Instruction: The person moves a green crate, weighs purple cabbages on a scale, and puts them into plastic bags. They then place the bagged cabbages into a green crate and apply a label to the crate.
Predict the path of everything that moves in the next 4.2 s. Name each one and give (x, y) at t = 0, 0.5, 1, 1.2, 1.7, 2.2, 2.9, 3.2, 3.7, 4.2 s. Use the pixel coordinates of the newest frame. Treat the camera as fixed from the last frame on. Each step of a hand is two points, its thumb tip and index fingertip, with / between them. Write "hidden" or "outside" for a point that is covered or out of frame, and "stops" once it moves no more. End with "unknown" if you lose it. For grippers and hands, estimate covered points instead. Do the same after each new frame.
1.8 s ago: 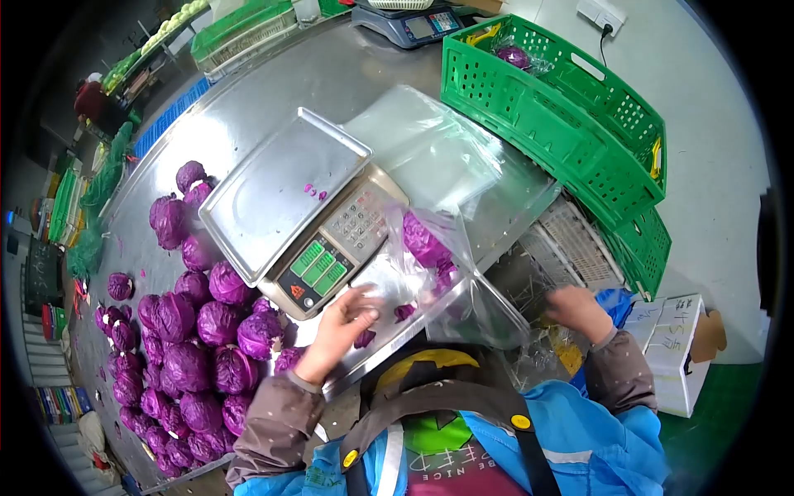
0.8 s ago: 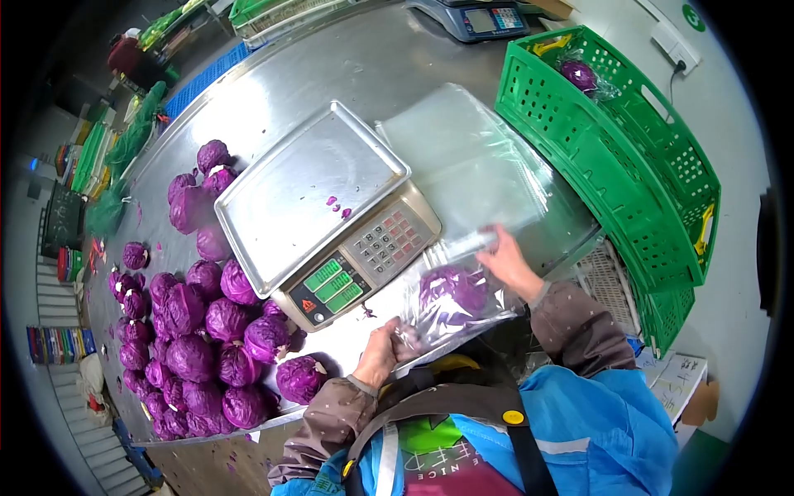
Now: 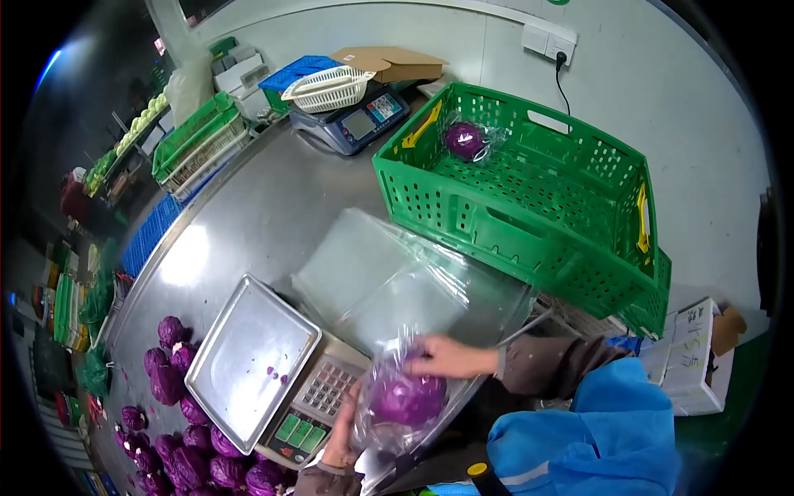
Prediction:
purple cabbage in clear bag: (407, 394) (453, 117) (438, 151) (445, 157) stops
purple cabbage: hidden hidden hidden hidden (145, 483) (145, 483) (143, 481) (139, 471) (120, 475) (168, 434)
left hand: (344, 395)/(364, 380) (334, 358)/(352, 348) (344, 369)/(351, 361) (349, 390)/(355, 380) (293, 472)/(297, 455) outside (142, 481)/(132, 482) (144, 470)/(129, 467) (111, 482)/(117, 474) (129, 457)/(114, 439)
right hand: (409, 363)/(399, 347) (489, 122)/(477, 129) (482, 172)/(474, 158) (494, 127)/(496, 125) (337, 261)/(341, 264) (227, 462)/(235, 458) (208, 465)/(215, 460) (216, 458)/(225, 451) (181, 446)/(183, 443) (154, 445)/(160, 411)

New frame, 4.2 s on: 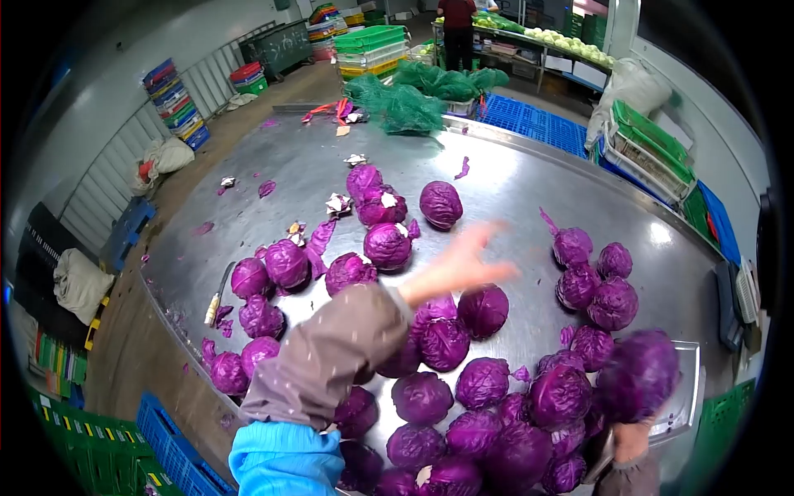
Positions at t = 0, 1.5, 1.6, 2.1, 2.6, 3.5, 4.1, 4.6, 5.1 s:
purple cabbage: (638, 376) (682, 413) (682, 413) (684, 414) (689, 404) hidden hidden hidden hidden
purple cabbage: (381, 207) (511, 301) (554, 341) (678, 416) (664, 407) stops
left hand: (501, 275)/(500, 222) (485, 333)/(461, 257) (550, 372)/(514, 298) (698, 420)/(673, 392) (672, 413)/(671, 375) (650, 484)/(660, 475) (662, 465)/(671, 455) (669, 455)/(671, 451) unknown
right hand: (662, 387)/(657, 353) (699, 455)/(700, 447) (695, 456)/(697, 445) (700, 429)/(704, 400) (707, 409)/(702, 391) unknown

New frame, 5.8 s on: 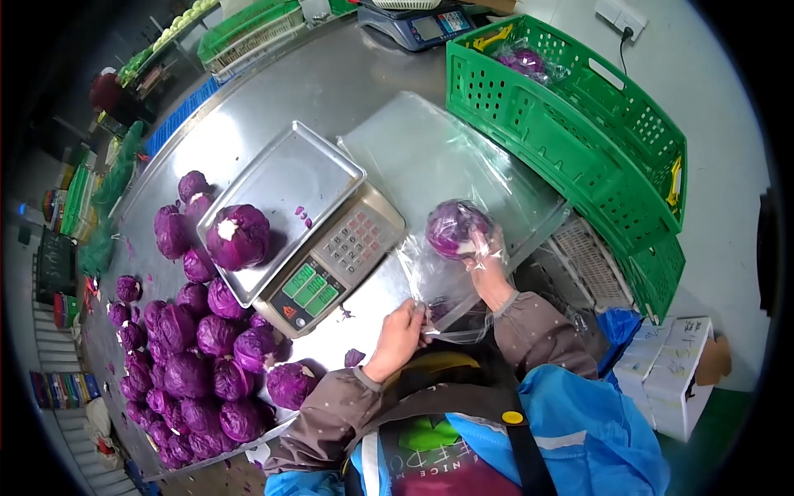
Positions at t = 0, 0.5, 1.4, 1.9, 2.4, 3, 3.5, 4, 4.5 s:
purple cabbage: (458, 229) (446, 262) (446, 262) (446, 262) (446, 262) (409, 316) (405, 324) (400, 320) (485, 102)
clear plastic bag: (449, 263) (448, 286) (451, 300) (449, 295) (451, 264) (390, 330) (386, 336) (388, 327) (479, 82)
left hand: (424, 311)/(427, 316) (419, 356)/(435, 362) (409, 361)/(423, 369) (388, 366)/(392, 341) (379, 280)/(396, 260) (323, 345)/(364, 353) (357, 361)/(373, 364) (373, 314)/(373, 297) (391, 135)/(416, 138)
right hand: (474, 234)/(488, 221) (439, 364)/(438, 352) (446, 390)/(442, 376) (596, 396)/(592, 384) (500, 259)/(503, 254) (444, 303)/(441, 303) (402, 297)/(404, 277) (407, 295)/(392, 286) (527, 59)/(503, 60)

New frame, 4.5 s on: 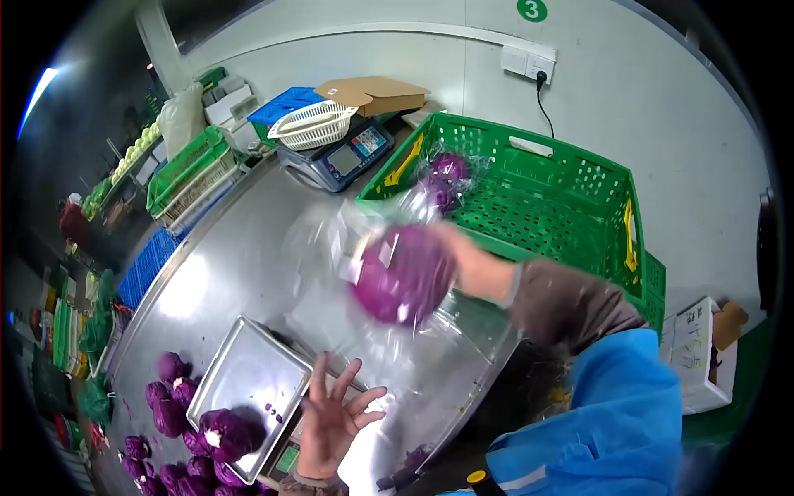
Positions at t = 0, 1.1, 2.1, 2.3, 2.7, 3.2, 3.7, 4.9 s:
purple cabbage: (226, 435) (226, 435) (334, 438) (458, 418) (522, 418) (514, 424) (457, 447) (379, 461)
clear plastic bag: hidden hidden hidden (354, 365) (385, 349) (395, 343) (411, 357) (384, 460)
left hand: (305, 397)/(336, 364) (180, 448)/(182, 440) (274, 467)/(302, 430) (389, 443)/(383, 424) (412, 422)/(414, 414) (416, 395)/(416, 388) (422, 408)/(423, 397) (336, 446)/(337, 438)
right hand: (427, 230)/(404, 235) (339, 260)/(335, 250) (365, 430)/(354, 395) (500, 415)/(464, 393) (564, 413)/(531, 401) (551, 417)/(522, 406) (502, 429)/(464, 417) (430, 437)/(444, 431)

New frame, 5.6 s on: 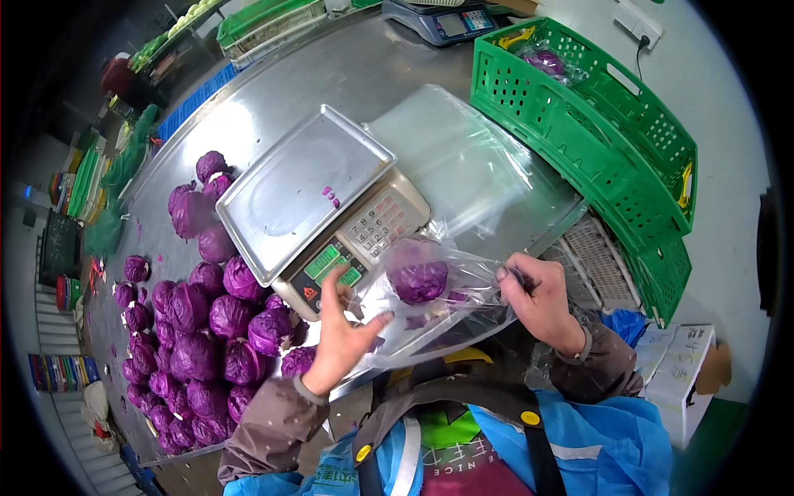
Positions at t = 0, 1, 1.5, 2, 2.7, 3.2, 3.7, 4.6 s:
purple cabbage: (417, 273) (391, 287) (391, 287) (391, 287) (407, 280) (425, 292) (439, 278) (586, 75)
clear plastic bag: (428, 298) (421, 300) (415, 306) (393, 317) (417, 279) (425, 297) (431, 292) (580, 75)
left hand: (382, 311)/(350, 271) (396, 361)/(426, 356) (393, 364)/(423, 359) (343, 374)/(388, 378) (359, 321)/(364, 327) (384, 339)/(385, 341) (417, 284)/(405, 263) (416, 177)/(420, 187)
right hand: (500, 275)/(510, 282) (415, 379)/(420, 362) (420, 400)/(412, 364) (719, 325)/(717, 289) (475, 240)/(472, 235) (454, 256)/(451, 243) (434, 266)/(420, 261) (607, 84)/(599, 87)

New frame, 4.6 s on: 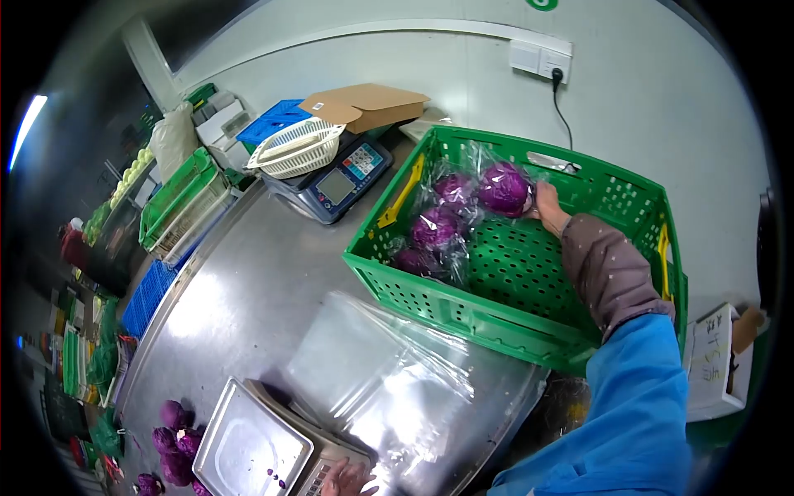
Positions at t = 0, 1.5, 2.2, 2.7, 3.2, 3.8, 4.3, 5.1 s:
purple cabbage: (505, 188) hidden hidden hidden hidden hidden hidden outside
right hand: (534, 181)/(525, 187) outside outside outside outside outside outside/(226, 489) outside

